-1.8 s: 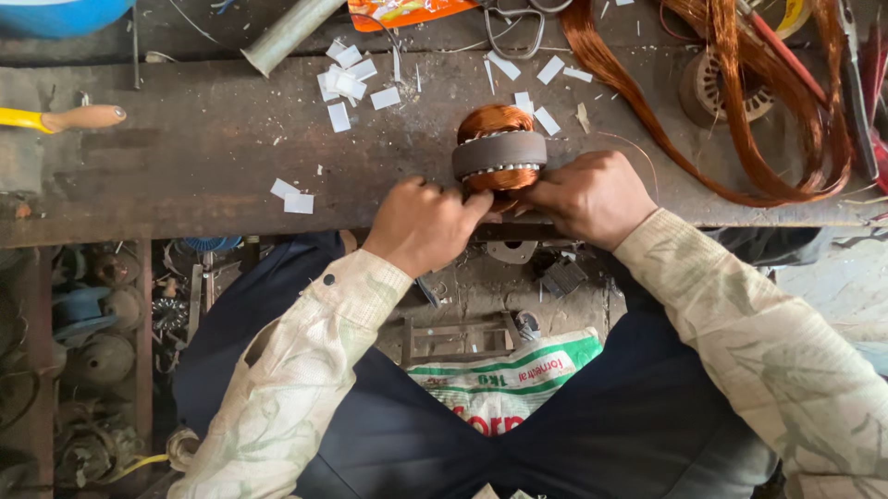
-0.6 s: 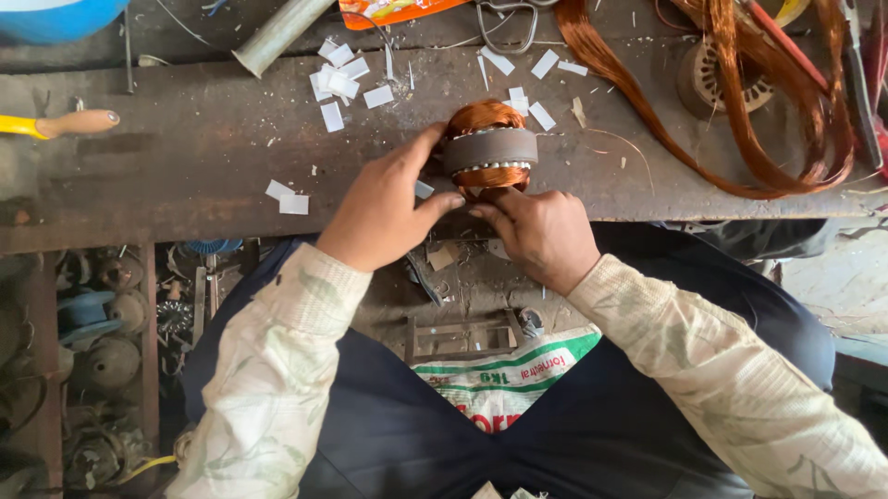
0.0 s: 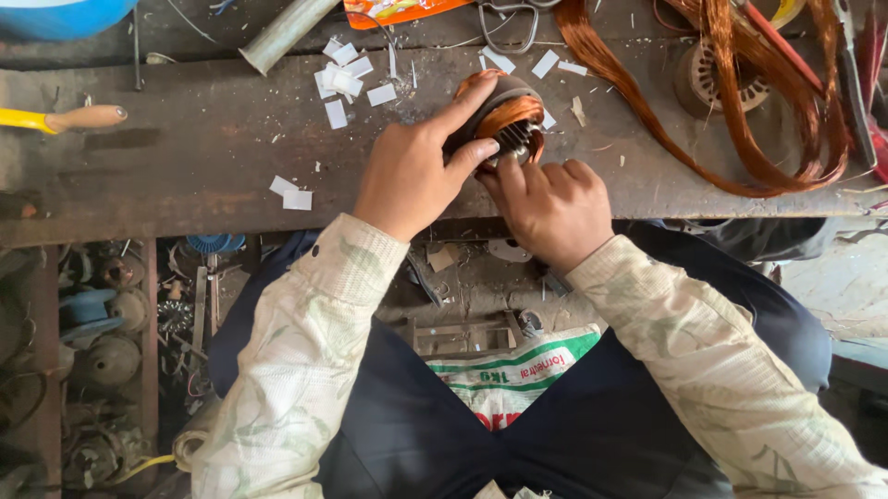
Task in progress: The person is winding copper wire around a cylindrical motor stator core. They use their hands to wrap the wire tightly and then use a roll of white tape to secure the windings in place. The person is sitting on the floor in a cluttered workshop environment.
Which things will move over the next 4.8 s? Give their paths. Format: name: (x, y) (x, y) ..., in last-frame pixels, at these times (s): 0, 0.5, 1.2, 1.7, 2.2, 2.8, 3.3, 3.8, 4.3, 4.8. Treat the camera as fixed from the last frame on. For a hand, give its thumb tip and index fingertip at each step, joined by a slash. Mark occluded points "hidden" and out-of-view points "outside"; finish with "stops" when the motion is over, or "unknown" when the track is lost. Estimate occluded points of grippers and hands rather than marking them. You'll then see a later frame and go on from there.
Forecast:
motor stator with copper windings: (499, 119) (500, 118) (496, 119) (502, 116) (489, 134) (498, 134) (501, 141) (501, 132) (493, 120) (482, 115)
left hand: (495, 147)/(491, 71) (493, 143)/(494, 70) (493, 158)/(487, 64) (502, 166)/(491, 68) (458, 153)/(473, 54) (456, 66)/(472, 36) (491, 110)/(500, 50) (475, 103)/(458, 42) (472, 182)/(488, 152) (462, 168)/(473, 147)
right hand: (487, 180)/(510, 164) (484, 173)/(499, 160) (525, 144)/(542, 107) (523, 144)/(550, 100) (495, 196)/(536, 88) (583, 201)/(569, 163) (492, 215)/(524, 198) (503, 214)/(537, 193) (514, 188)/(523, 162) (490, 185)/(507, 160)

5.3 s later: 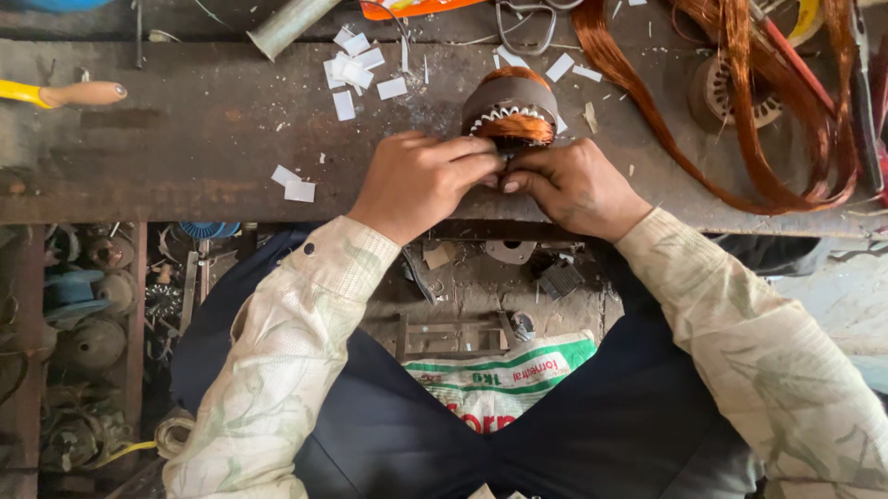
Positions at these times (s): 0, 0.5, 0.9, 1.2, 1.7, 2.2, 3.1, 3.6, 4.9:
motor stator with copper windings: (509, 118) (490, 140) (494, 140) (490, 144) (459, 129) (520, 109) (539, 183) (539, 183) (485, 156)
large metal scissors: (522, 8) (522, 8) (522, 8) (522, 8) outside outside (872, 212) (721, 264) (796, 60)
left hand: (479, 174)/(489, 166) (424, 109)/(423, 85) (455, 121)/(462, 96) (516, 143)/(474, 84) (464, 136)/(437, 80) (521, 128)/(486, 52) (634, 173)/(625, 166) (519, 28)/(509, 60) (514, 159)/(470, 19)
right hand: (508, 181)/(504, 178) (504, 202)/(521, 189) (584, 144)/(591, 109) (554, 161)/(563, 117) (531, 15)/outside (693, 9)/outside (785, 240)/(886, 209) (709, 333)/(657, 287) (715, 114)/(733, 90)

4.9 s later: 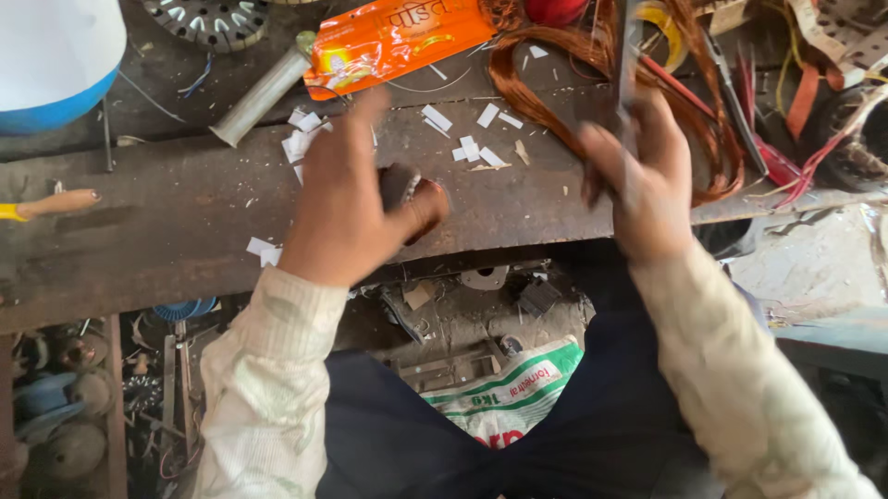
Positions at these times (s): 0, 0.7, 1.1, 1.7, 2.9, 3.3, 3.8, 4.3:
motor stator with copper windings: (400, 202) (355, 190) (355, 185) (303, 165) (409, 176) (411, 170) (395, 165) (405, 159)
large metal scissors: (627, 90) (417, 68) (402, 82) stops
left hand: (439, 200)/(376, 98) (387, 241)/(334, 155) (310, 189)/(347, 185) (336, 145)/(251, 125) (412, 217)/(370, 162) (417, 200)/(375, 163) (410, 171)/(382, 182) (408, 182)/(376, 152)
right hand: (590, 137)/(603, 116) (423, 102)/(443, 60) (457, 103)/(454, 75) (415, 199)/(393, 159) (423, 229)/(433, 212) (413, 240)/(440, 222) (426, 217)/(425, 188) (424, 212)/(429, 202)

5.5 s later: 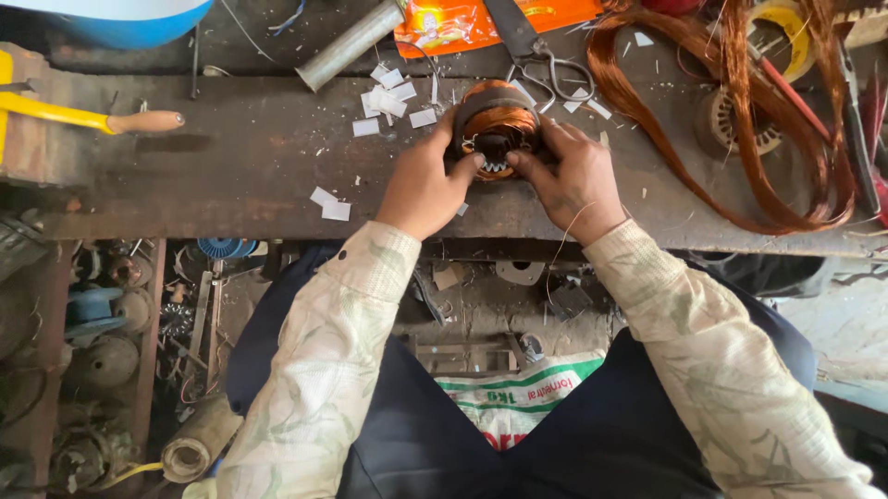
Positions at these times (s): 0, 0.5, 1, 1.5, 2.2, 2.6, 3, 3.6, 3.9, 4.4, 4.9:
motor stator with copper windings: (495, 129) (497, 129) (499, 132) (504, 129) (499, 127) (504, 146) (492, 176) (519, 165) (522, 159) (523, 154) (518, 142)
left hand: (480, 157)/(458, 103) (483, 148)/(465, 115) (488, 151)/(469, 130) (493, 145)/(464, 150) (488, 142)/(465, 140) (479, 160)/(469, 112) (465, 122)/(460, 109) (563, 130)/(537, 101) (573, 116)/(549, 97) (523, 64)/(516, 61) (506, 167)/(475, 114)
right hand: (514, 160)/(533, 121) (511, 191)/(503, 166) (525, 194)/(513, 181) (498, 179)/(508, 182) (469, 175)/(492, 170) (588, 127)/(600, 128) (533, 185)/(547, 167) (513, 221)/(544, 206) (512, 209)/(528, 204) (528, 202)/(544, 188) (532, 198)/(546, 179)

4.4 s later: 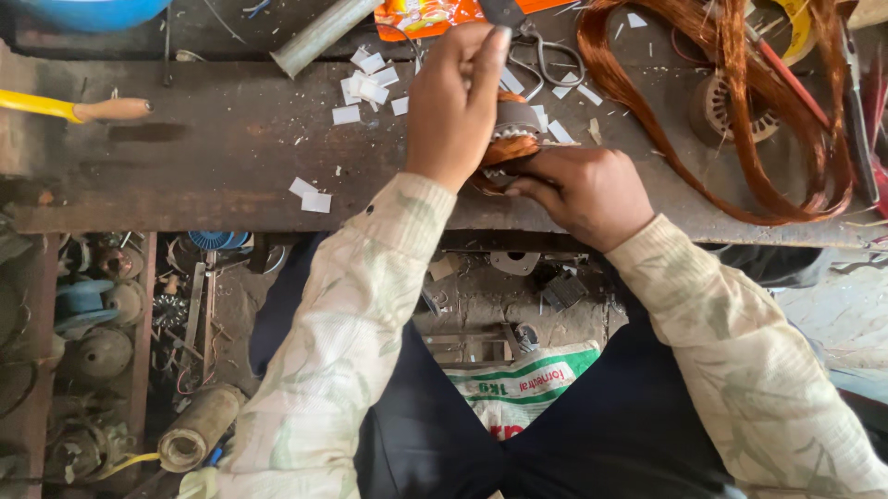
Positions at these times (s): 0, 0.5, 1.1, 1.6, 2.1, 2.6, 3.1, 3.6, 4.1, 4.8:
motor stator with copper windings: (505, 137) (502, 125) (502, 126) (507, 124) (501, 122) (493, 123) (495, 127) (482, 155) (495, 152) (500, 150)
left hand: (503, 40)/(497, 38) (489, 152)/(454, 96) (475, 159)/(468, 73) (479, 160)/(467, 69) (478, 168)/(470, 70) (475, 159)/(453, 71) (471, 147)/(457, 92) (456, 142)/(449, 180) (464, 159)/(445, 158) (464, 133)/(459, 130)
right hand: (511, 188)/(528, 172) (516, 184)/(531, 163) (502, 189)/(506, 175) (519, 187)/(539, 155) (508, 163)/(544, 84) (494, 176)/(539, 86) (503, 169)/(534, 93) (513, 126)/(513, 113) (543, 153)/(540, 137) (604, 153)/(603, 147)

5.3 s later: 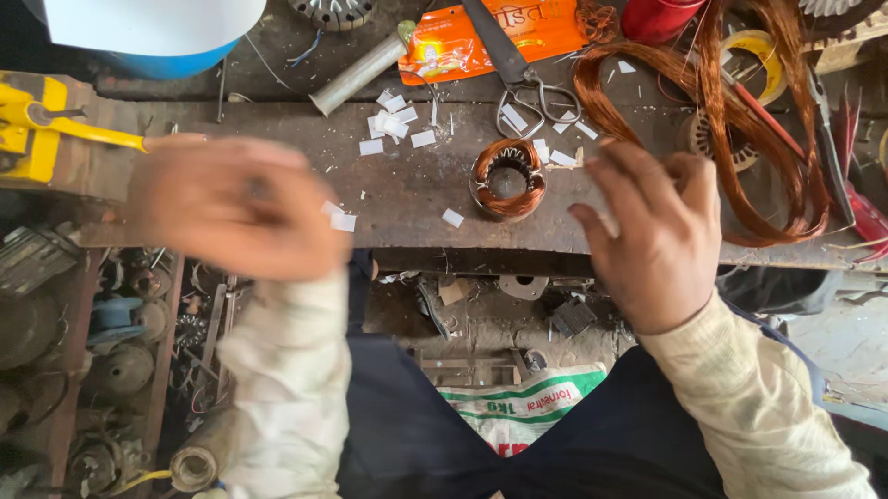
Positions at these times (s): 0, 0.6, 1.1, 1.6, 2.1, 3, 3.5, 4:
left hand: (351, 154)/(315, 120) (510, 214)/(505, 191) (510, 215)/(501, 188) (511, 228)/(503, 188) (503, 226)/(505, 191) (502, 194)/(486, 160) (506, 164)/(514, 139) (495, 159)/(489, 142)
right hand: (582, 214)/(593, 168) (542, 219)/(528, 187) (531, 213)/(524, 187) (527, 217)/(528, 191) (531, 219)/(531, 183) (545, 206)/(549, 165) (536, 162)/(529, 131) (568, 179)/(564, 159)

